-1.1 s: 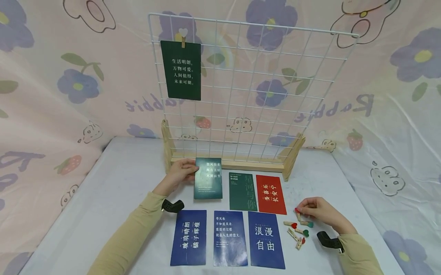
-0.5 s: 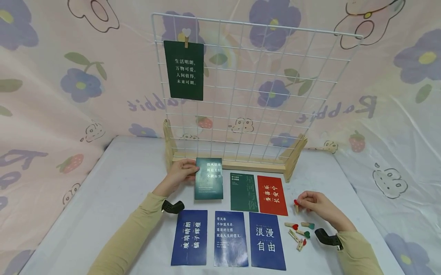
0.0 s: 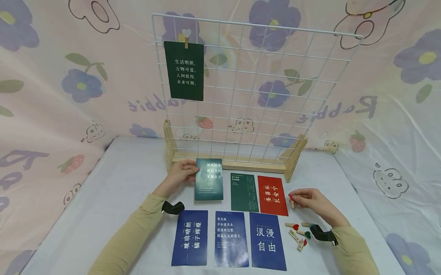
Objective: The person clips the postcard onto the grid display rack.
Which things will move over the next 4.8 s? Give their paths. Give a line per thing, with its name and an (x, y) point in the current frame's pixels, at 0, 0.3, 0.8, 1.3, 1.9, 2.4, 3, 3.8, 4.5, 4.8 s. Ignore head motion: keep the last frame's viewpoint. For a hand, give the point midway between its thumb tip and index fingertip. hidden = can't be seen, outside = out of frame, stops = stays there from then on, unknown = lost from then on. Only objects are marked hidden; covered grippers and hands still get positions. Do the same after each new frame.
dark teal postcard with three lines of white text: (209, 179) (209, 178) (209, 176) (211, 172) (212, 166) (214, 159) (217, 151) (220, 138) (224, 123) (225, 115)
wooden clip with red heart: (292, 202) (290, 200) (282, 194) (270, 186) (260, 177) (254, 168) (252, 155) (252, 140) (247, 123) (246, 116)
left hand: (199, 168) (199, 167) (199, 164) (202, 159) (203, 154) (204, 149) (206, 141) (208, 127) (211, 111) (212, 104)
right hand: (293, 197) (292, 196) (284, 191) (272, 182) (262, 174) (257, 165) (255, 152) (255, 136) (251, 119) (250, 110)

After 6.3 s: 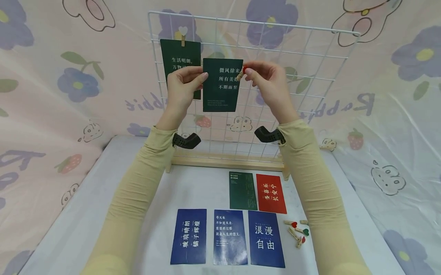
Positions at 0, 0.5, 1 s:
dark teal postcard with three lines of white text: (222, 85) (220, 77) (222, 74)
wooden clip with red heart: (242, 73) (240, 62) (240, 45)
left hand: (208, 70) (206, 62) (208, 57)
right hand: (246, 66) (244, 54) (247, 36)

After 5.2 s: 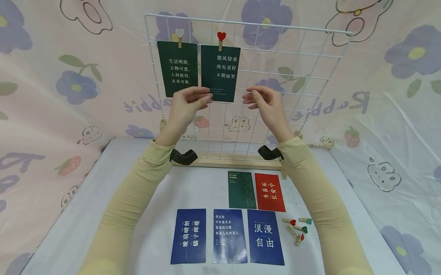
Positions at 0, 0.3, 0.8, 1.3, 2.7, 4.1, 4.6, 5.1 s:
left hand: (210, 93) (211, 104) (212, 120) (215, 136) (225, 171) (231, 173) stops
right hand: (252, 89) (256, 99) (261, 118) (265, 133) (274, 170) (273, 182) stops

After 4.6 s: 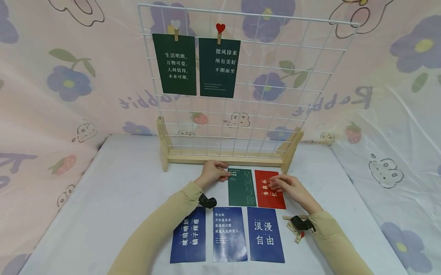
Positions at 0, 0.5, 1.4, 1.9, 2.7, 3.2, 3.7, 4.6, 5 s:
green postcard with large faint characters: (242, 187) (242, 187) (241, 187) (240, 185) (236, 183) (231, 176) (230, 172) stops
left hand: (231, 171) (231, 172) (230, 172) (229, 170) (226, 167) (221, 160) (217, 155) stops
right hand: (274, 181) (274, 181) (278, 180) (290, 180) (309, 194) (312, 199) (314, 210) (312, 217) (310, 217)

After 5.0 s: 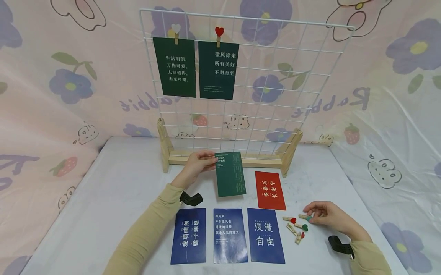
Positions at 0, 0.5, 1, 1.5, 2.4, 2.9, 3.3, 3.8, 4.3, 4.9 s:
green postcard with large faint characters: (230, 173) (231, 174) (228, 175) (227, 175) (226, 176) (225, 176) (227, 173) (227, 168) (231, 161) (235, 151)
wooden clip with teal heart: (305, 217) (306, 212) (303, 206) (299, 204) (288, 196) (283, 194) (280, 189) (274, 174) (267, 161) (261, 150)
left hand: (218, 158) (218, 159) (217, 159) (216, 158) (216, 159) (216, 159) (217, 157) (217, 153) (219, 145) (223, 135)
right hand: (310, 218) (309, 215) (306, 208) (302, 204) (293, 195) (287, 194) (283, 186) (276, 172) (269, 160) (263, 148)

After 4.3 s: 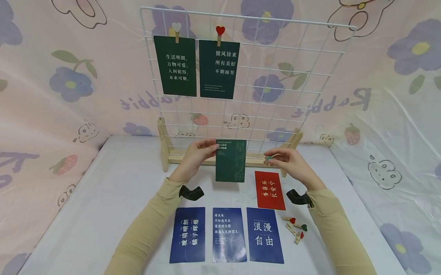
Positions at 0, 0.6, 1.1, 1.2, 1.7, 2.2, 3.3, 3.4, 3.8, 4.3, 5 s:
green postcard with large faint characters: (231, 160) (235, 151) (239, 142) (240, 141) (244, 129) (250, 116) (252, 95) (252, 93) (251, 88) (253, 85) (255, 78)
wooden clip with teal heart: (267, 160) (261, 150) (260, 139) (261, 136) (263, 123) (268, 109) (269, 91) (269, 89) (271, 80) (276, 65) (274, 53)
left hand: (219, 144) (223, 135) (227, 125) (228, 124) (233, 112) (238, 98) (243, 75) (242, 73) (240, 68) (243, 63) (244, 55)
right hand: (269, 159) (263, 148) (262, 137) (263, 134) (266, 121) (272, 106) (274, 87) (274, 84) (277, 74) (282, 59) (280, 46)

